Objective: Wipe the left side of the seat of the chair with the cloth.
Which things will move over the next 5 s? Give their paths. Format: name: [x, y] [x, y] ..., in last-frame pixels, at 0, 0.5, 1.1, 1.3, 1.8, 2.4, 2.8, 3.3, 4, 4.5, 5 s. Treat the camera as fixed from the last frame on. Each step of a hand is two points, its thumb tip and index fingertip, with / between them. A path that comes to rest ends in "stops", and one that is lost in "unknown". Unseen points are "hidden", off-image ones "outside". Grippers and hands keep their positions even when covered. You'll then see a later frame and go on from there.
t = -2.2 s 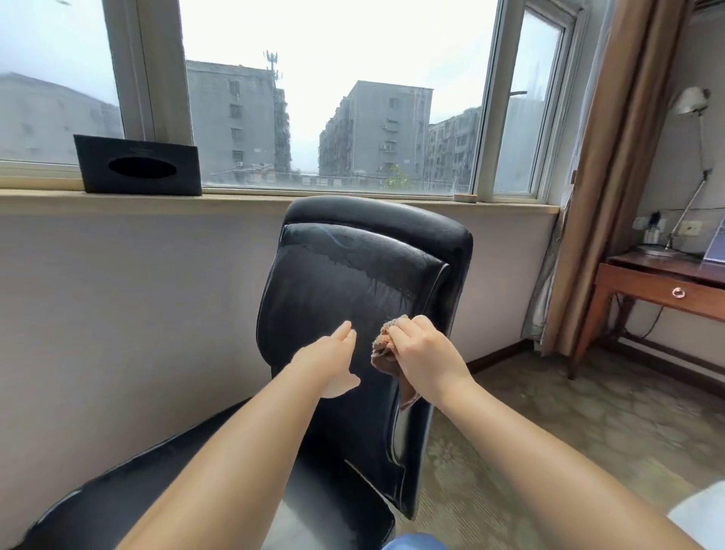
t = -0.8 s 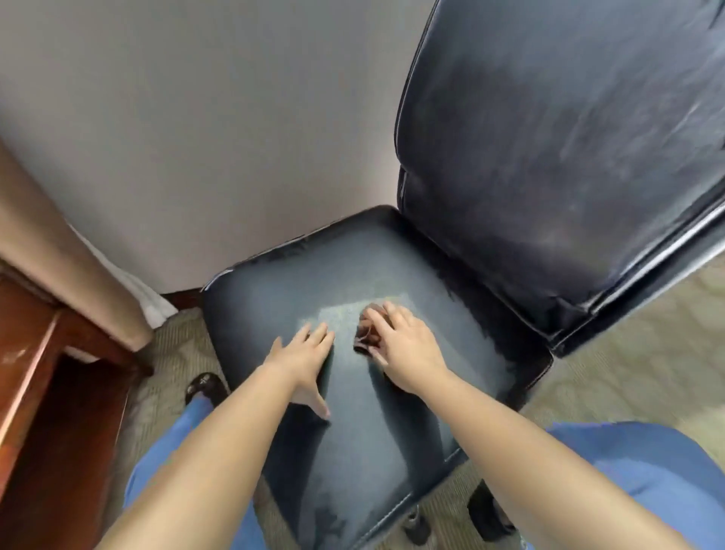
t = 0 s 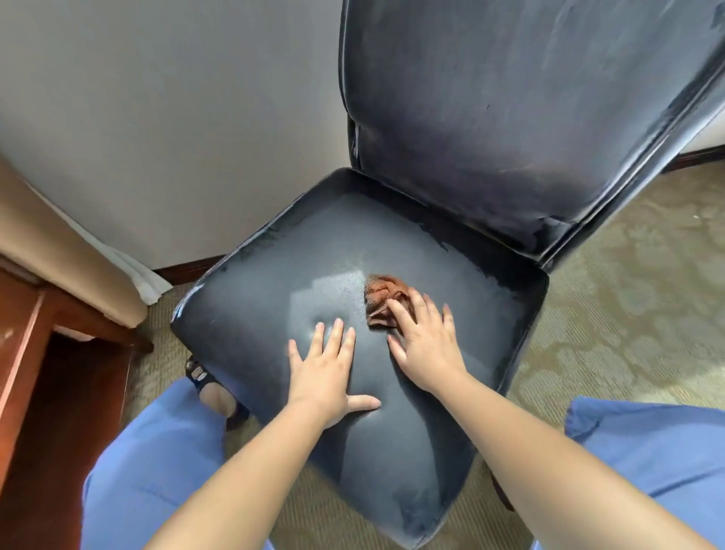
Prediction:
brown cloth: [387, 302] [391, 307] [360, 338] [295, 358] [249, 360] [232, 346] [227, 329] [188, 318] [173, 342] [163, 345] [166, 352]
black leather swivel chair: [442, 227] [405, 211] [384, 208] [383, 208] [375, 210] [373, 220] [376, 220] [365, 210] [356, 207] [350, 206] [347, 208]
left hand: [381, 401]/[350, 325] [368, 396]/[355, 330] [298, 399]/[247, 342] [248, 408]/[160, 384] [240, 406]/[221, 418] [208, 378]/[219, 391] [208, 355]/[206, 364] [200, 353]/[205, 350] [163, 369]/[193, 351] [158, 369]/[187, 350] [152, 371]/[186, 352]
right hand: [389, 332]/[390, 296] [393, 318]/[393, 296] [381, 339]/[362, 310] [306, 352]/[295, 335] [243, 382]/[237, 349] [215, 363]/[229, 334] [223, 338]/[216, 313] [179, 322]/[184, 319] [171, 343]/[177, 339] [164, 347]/[175, 342] [169, 359]/[171, 353]

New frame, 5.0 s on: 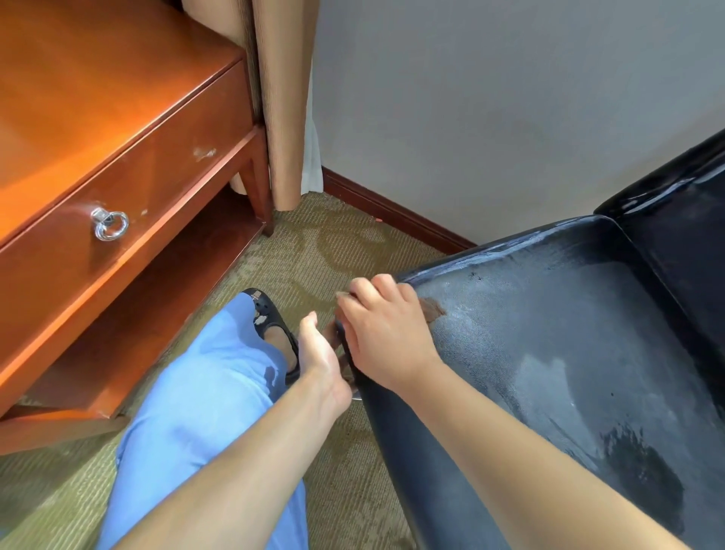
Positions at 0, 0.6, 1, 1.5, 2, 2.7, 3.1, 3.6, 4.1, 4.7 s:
brown cloth: [349, 304] [345, 305] [384, 290] [401, 284] [418, 276] [450, 267] [435, 297] [432, 324] [434, 339] [446, 328]
black leather swivel chair: [666, 308] [669, 307] [671, 312] [676, 312] [678, 315] [690, 319] [704, 329] [701, 332] [692, 324] [688, 322]
left hand: [318, 308]/[358, 312] [323, 305]/[359, 310] [339, 306]/[372, 317] [362, 294]/[379, 308] [372, 297]/[343, 313] [392, 277]/[348, 289] [385, 306]/[352, 325] [362, 336]/[352, 346] [367, 337]/[357, 347] [368, 356]/[361, 367]
right hand: [348, 315]/[351, 308] [343, 315]/[347, 308] [385, 290]/[387, 284] [397, 287]/[402, 278] [413, 275]/[416, 263] [443, 267]/[447, 257] [424, 303]/[427, 279] [427, 323]/[424, 308] [440, 348]/[426, 332] [446, 326]/[438, 308]

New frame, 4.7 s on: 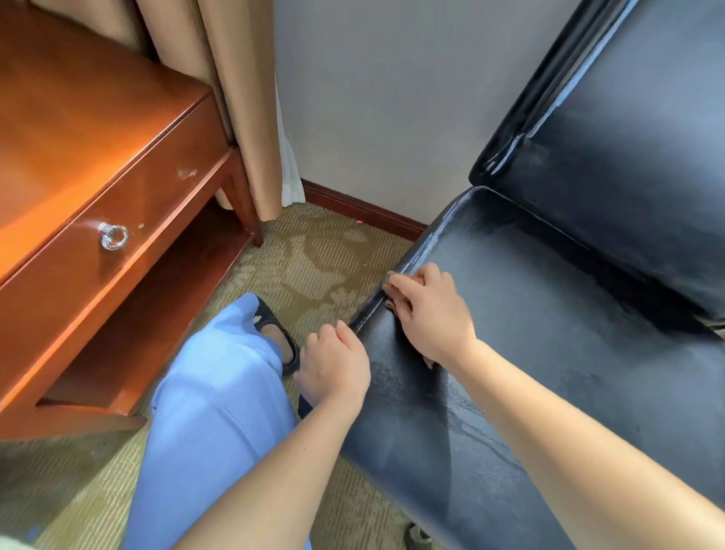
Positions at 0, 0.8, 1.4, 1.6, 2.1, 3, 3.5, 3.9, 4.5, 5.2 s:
brown cloth: [394, 293] [394, 282] [399, 283] [408, 278] [405, 285] [397, 300] [363, 375] [367, 347] [334, 396] [405, 303]
left hand: [331, 323]/[331, 336] [323, 315]/[333, 333] [347, 306]/[338, 303] [380, 316]/[377, 295] [390, 354]/[388, 330] [332, 317]/[355, 305] [331, 313]/[348, 307] [337, 314]/[349, 310] [330, 302]/[344, 301] [360, 300]/[370, 288]
right hand: [393, 290]/[388, 278] [392, 280]/[384, 268] [399, 281]/[392, 266] [407, 281]/[402, 263] [405, 283]/[399, 268] [402, 301]/[390, 287] [365, 380]/[351, 367] [370, 345]/[354, 331] [338, 397]/[328, 393] [403, 297]/[399, 274]

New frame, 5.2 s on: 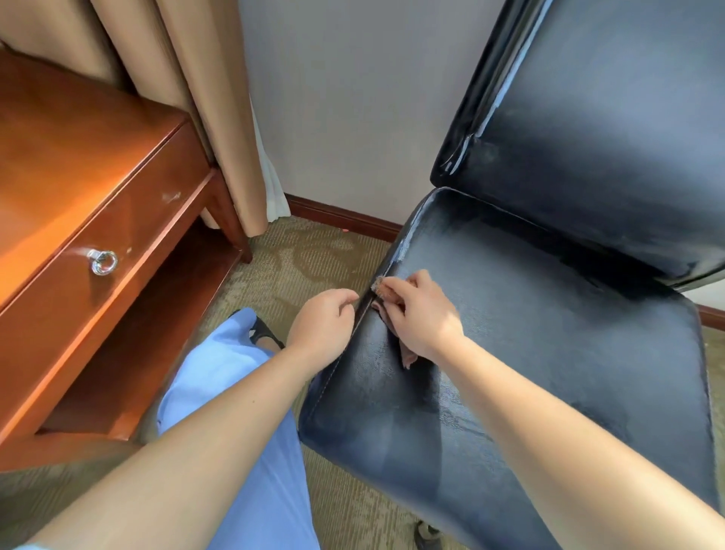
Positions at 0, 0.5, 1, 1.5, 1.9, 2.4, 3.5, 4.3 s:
brown cloth: [387, 301] [396, 329] [389, 365] [402, 408] [386, 365] [400, 396] [393, 386] [389, 366]
black leather swivel chair: [553, 243] [551, 240] [518, 236] [523, 246] [458, 237] stops
left hand: [345, 301]/[354, 289] [361, 336]/[363, 324] [362, 376]/[362, 363] [346, 398]/[350, 350] [354, 386]/[351, 336] [352, 380]/[349, 334] [348, 386]/[347, 336] [339, 375]/[340, 325]
right hand: [385, 295]/[379, 273] [392, 325]/[386, 300] [389, 361]/[377, 341] [401, 410]/[394, 390] [389, 367]/[382, 347] [404, 398]/[385, 373] [402, 397]/[382, 379] [398, 374]/[370, 352]

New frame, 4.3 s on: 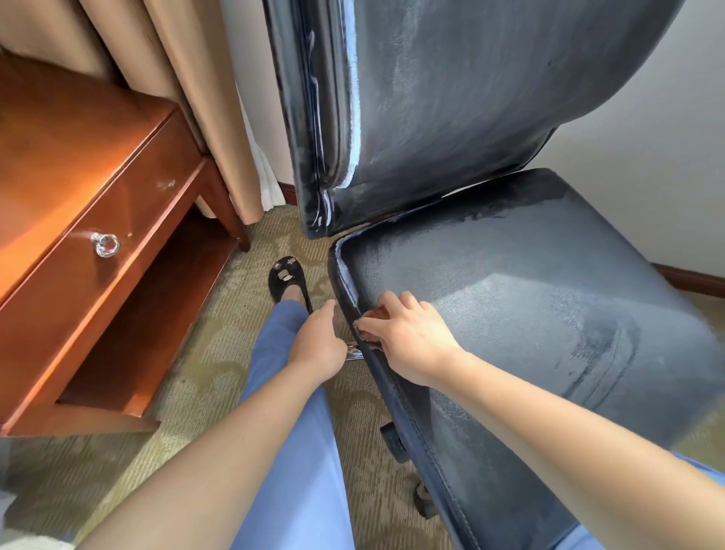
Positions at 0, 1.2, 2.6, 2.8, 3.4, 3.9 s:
brown cloth: [372, 325] [361, 307] [372, 327] [370, 322] [360, 301] [358, 288]
left hand: [328, 339]/[328, 294] [330, 335]/[333, 293] [324, 335]/[323, 296] [328, 339]/[326, 303] [332, 325]/[344, 302] [325, 303]/[328, 278]
right hand: [380, 332]/[354, 314] [368, 310]/[344, 295] [383, 335]/[353, 325] [380, 330]/[354, 320] [360, 306]/[349, 288] [362, 296]/[346, 280]

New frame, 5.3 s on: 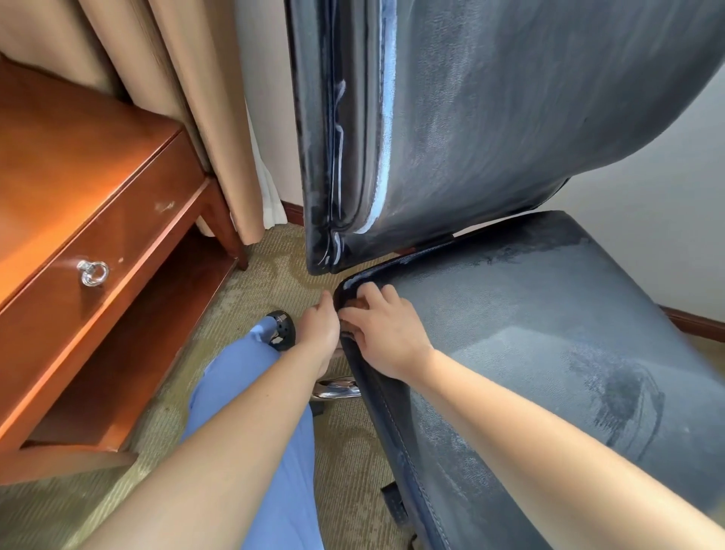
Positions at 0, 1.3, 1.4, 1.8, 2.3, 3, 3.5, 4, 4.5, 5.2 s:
brown cloth: [353, 312] [361, 289] [366, 291] [366, 287] [361, 282] [379, 282] [377, 276] [368, 342] [420, 489] [410, 474]
left hand: [323, 290]/[337, 308] [324, 292]/[337, 308] [325, 297]/[339, 310] [327, 300]/[338, 316] [329, 302]/[341, 311] [327, 297]/[337, 306] [325, 292]/[342, 310] [318, 311]/[341, 329] [361, 393]/[372, 401] [359, 404]/[373, 410]
right hand: [356, 324]/[342, 313] [367, 287]/[361, 278] [371, 286]/[366, 278] [371, 282]/[366, 270] [364, 280]/[359, 271] [383, 279]/[383, 275] [379, 274]/[375, 264] [374, 355]/[357, 348] [421, 510]/[407, 511] [407, 502]/[394, 486]

